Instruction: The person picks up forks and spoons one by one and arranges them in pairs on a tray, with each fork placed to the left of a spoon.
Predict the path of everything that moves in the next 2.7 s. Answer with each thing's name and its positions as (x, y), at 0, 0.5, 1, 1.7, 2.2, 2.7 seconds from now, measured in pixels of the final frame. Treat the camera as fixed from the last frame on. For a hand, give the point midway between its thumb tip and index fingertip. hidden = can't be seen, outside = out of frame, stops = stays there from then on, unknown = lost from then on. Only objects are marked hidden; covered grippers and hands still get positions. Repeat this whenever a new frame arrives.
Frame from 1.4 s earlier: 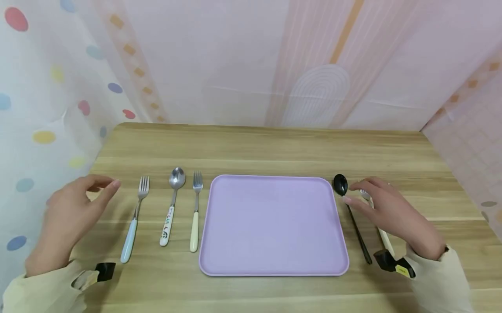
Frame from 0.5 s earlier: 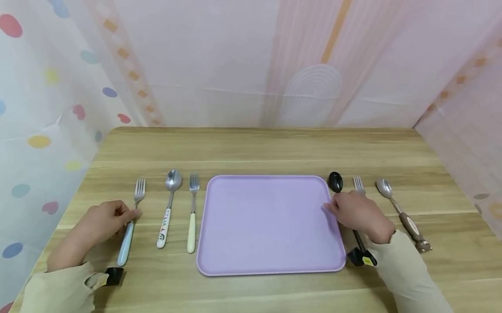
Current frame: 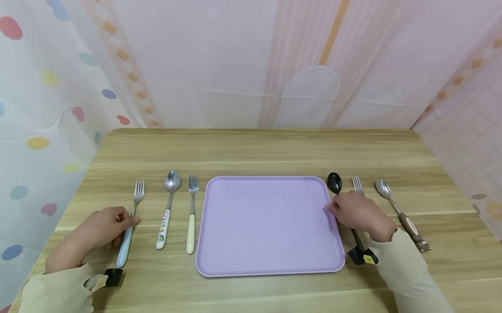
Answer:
fork with light blue handle: (130, 224) (130, 224) (131, 223) (132, 222) (139, 217) (165, 209)
left hand: (126, 223) (124, 227) (124, 226) (125, 224) (130, 218) (155, 210)

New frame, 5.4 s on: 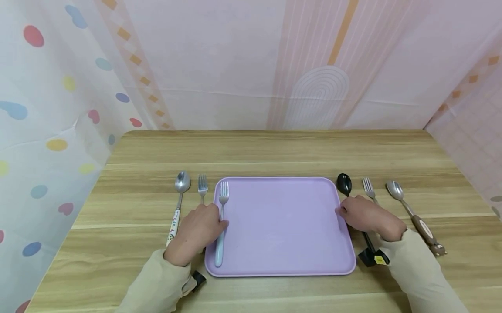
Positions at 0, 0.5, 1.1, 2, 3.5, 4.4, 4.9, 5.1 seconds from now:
left hand: (211, 225) (213, 226) (212, 224) (168, 210) (172, 214) (171, 212) (170, 210) (171, 208)

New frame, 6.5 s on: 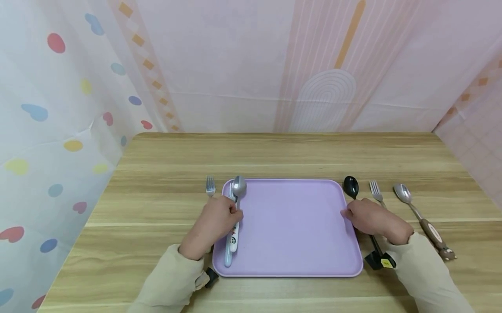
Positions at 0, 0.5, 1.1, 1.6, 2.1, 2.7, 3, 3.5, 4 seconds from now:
spoon with white patterned handle: (237, 214) (241, 218) (243, 221) stops
left hand: (223, 215) (227, 220) (231, 222) (231, 222) (232, 222) (222, 213) (205, 208) (198, 213) (199, 215)

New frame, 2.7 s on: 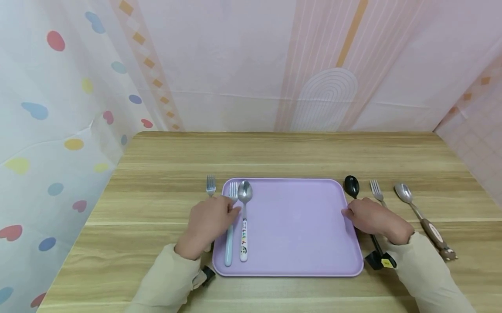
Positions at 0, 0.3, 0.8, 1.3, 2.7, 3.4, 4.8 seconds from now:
fork with cream handle: (209, 214) (209, 214) (210, 214) (210, 213) (252, 216) (265, 223) (266, 223)
left hand: (222, 213) (205, 207) (198, 212) (200, 215) (238, 217) (253, 222) (256, 222)

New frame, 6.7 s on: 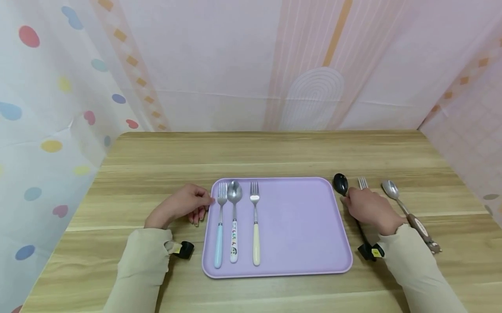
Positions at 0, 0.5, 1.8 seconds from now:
long black spoon: (355, 216) (355, 215) (340, 204)
right hand: (334, 201) (333, 200) (323, 190)

